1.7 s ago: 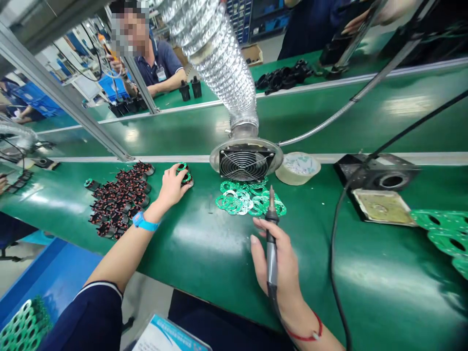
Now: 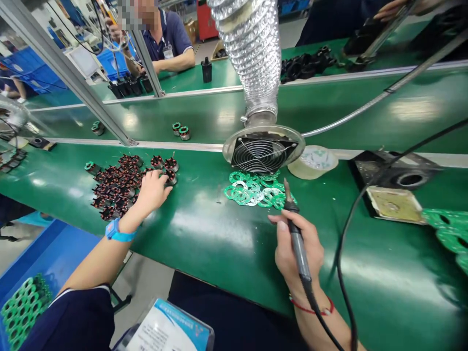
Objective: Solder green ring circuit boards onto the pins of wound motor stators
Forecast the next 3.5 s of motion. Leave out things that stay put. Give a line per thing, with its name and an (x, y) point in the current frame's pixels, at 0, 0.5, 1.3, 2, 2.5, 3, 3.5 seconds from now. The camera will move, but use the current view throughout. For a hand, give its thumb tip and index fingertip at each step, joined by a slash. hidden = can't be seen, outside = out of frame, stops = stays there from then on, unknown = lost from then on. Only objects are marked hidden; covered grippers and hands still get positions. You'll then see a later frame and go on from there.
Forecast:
soldering iron: (297, 239) (262, 217) (251, 215) (291, 246) (292, 247) (290, 247) (283, 244)
bare wound motor stator: (169, 177) (228, 222) (216, 209) (220, 209) stops
left hand: (169, 186)/(168, 178) (205, 211)/(205, 211) (218, 220)/(223, 204) (221, 219)/(225, 202) (221, 217)/(229, 201) (223, 218)/(231, 201) (222, 218)/(233, 204)
right hand: (278, 223)/(280, 213) (252, 218)/(252, 201) (242, 214)/(244, 198) (268, 233)/(264, 226) (267, 232)/(262, 229) (268, 233)/(264, 229) (261, 231)/(265, 218)

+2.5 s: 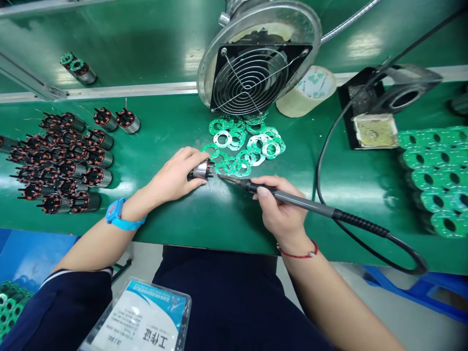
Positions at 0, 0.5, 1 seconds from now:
soldering iron: (285, 197) (284, 197) (275, 196)
right hand: (257, 187)/(250, 183) (259, 187)/(253, 183) (251, 187)/(254, 170)

